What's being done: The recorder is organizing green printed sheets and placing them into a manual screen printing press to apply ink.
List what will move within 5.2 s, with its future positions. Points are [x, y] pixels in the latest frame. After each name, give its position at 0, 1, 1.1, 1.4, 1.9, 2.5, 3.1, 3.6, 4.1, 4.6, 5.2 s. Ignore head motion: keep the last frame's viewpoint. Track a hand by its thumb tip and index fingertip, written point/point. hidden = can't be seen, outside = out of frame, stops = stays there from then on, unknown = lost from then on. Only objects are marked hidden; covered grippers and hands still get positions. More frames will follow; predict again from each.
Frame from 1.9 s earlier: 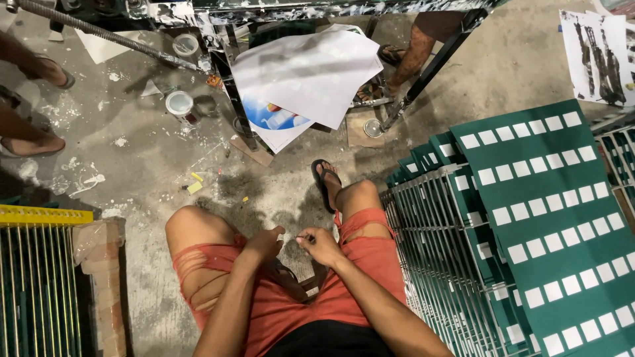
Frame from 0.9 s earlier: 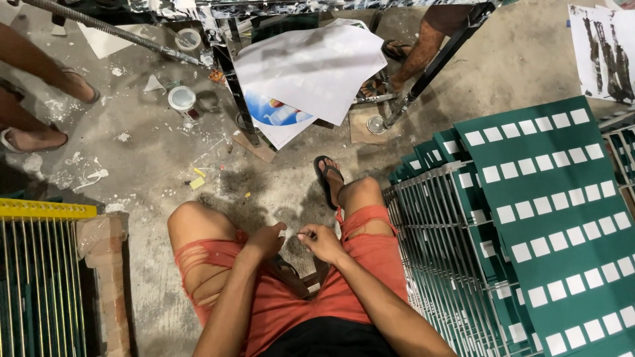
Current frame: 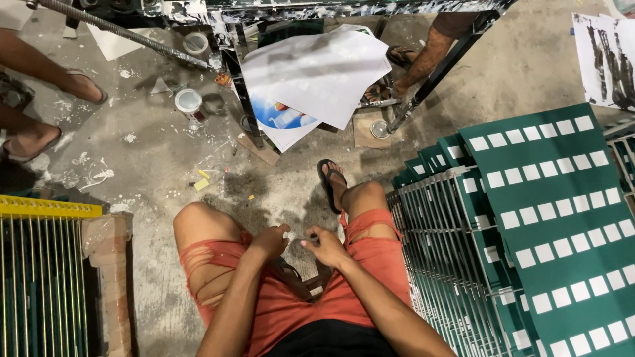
left hand: [287, 240]/[288, 230] [289, 240]/[288, 230] [289, 240]/[288, 229] [289, 240]/[288, 229] [288, 240]/[288, 229] [289, 240]/[288, 229] [289, 239]/[289, 229] [290, 240]/[289, 230] [290, 239]/[290, 228] [291, 239]/[292, 228] [318, 200]/[302, 180]
right hand: [301, 243]/[308, 233] [302, 244]/[307, 236] [302, 244]/[306, 236] [303, 244]/[307, 236] [302, 244]/[307, 236] [302, 245]/[307, 236] [302, 245]/[307, 236] [302, 246]/[307, 238] [303, 245]/[307, 238] [304, 244]/[308, 238] [321, 175]/[326, 161]

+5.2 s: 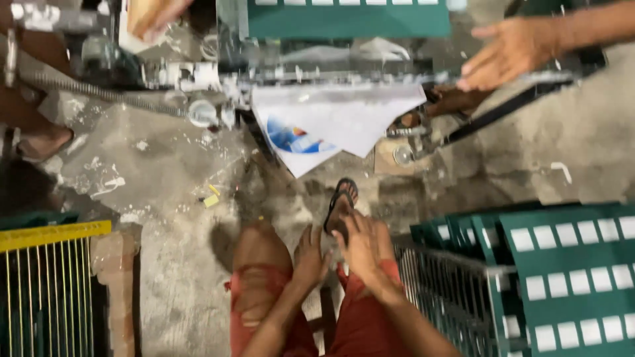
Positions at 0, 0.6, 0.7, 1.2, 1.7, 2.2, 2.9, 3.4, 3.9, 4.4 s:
left hand: [330, 247]/[315, 222] [311, 192]/[309, 165] [313, 206]/[305, 178] [319, 198]/[326, 192] [324, 206]/[326, 202] [331, 221]/[330, 222] [332, 217]/[325, 219] [333, 216]/[328, 218] [337, 212]/[334, 212] [334, 211]/[328, 213]
right hand: [337, 228]/[345, 212] [333, 189]/[351, 177] [336, 186]/[351, 173] [324, 190]/[344, 179] [324, 210]/[344, 195] [321, 200]/[341, 183] [323, 195]/[342, 183] [324, 192]/[342, 180] [324, 187]/[337, 179] [321, 184]/[331, 177]

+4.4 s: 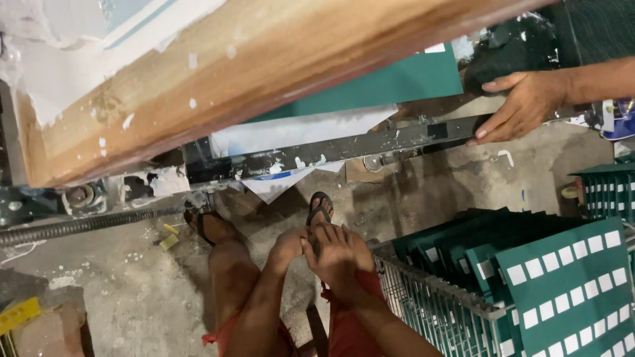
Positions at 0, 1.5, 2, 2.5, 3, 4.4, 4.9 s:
left hand: [310, 240]/[303, 242] [285, 220]/[252, 195] [258, 219]/[230, 198] [269, 261]/[237, 238] [305, 332]/[292, 312] [290, 343]/[288, 327] [289, 342]/[288, 326]
right hand: [304, 240]/[314, 228] [289, 207]/[308, 185] [294, 212]/[309, 195] [293, 266]/[307, 245] [312, 343]/[315, 327] outside/[291, 344] outside/[290, 347]

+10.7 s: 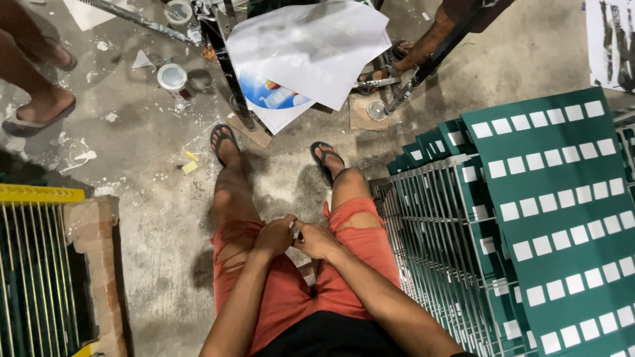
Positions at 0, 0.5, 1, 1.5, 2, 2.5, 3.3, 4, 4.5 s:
small black stick-shaped object: [299, 235] [299, 236] [300, 233] [294, 229] [351, 201] [475, 166] [468, 177] [465, 169] [463, 174]
left hand: [292, 230]/[294, 223] [290, 231]/[294, 220] [291, 230]/[295, 218] [294, 227]/[300, 215] [290, 228]/[303, 216] [293, 226]/[306, 217] [292, 236]/[303, 225] [296, 227]/[309, 214] [320, 218]/[330, 210]
right hand: [293, 243]/[297, 227] [294, 244]/[297, 226] [296, 240]/[297, 223] [296, 238]/[295, 223] [341, 202]/[342, 201] [460, 154]/[470, 151] [457, 170]/[460, 168] [457, 168]/[457, 168] [453, 163]/[456, 167]

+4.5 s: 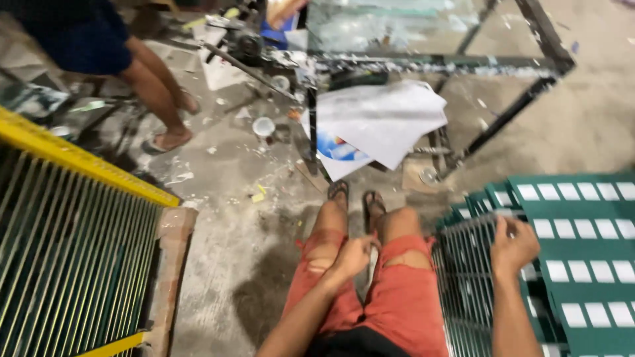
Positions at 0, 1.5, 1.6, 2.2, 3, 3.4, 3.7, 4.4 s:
left hand: [368, 250]/[379, 244] [318, 233]/[320, 221] [308, 234]/[311, 221] [309, 194]/[306, 193] [316, 223]/[313, 220] stops

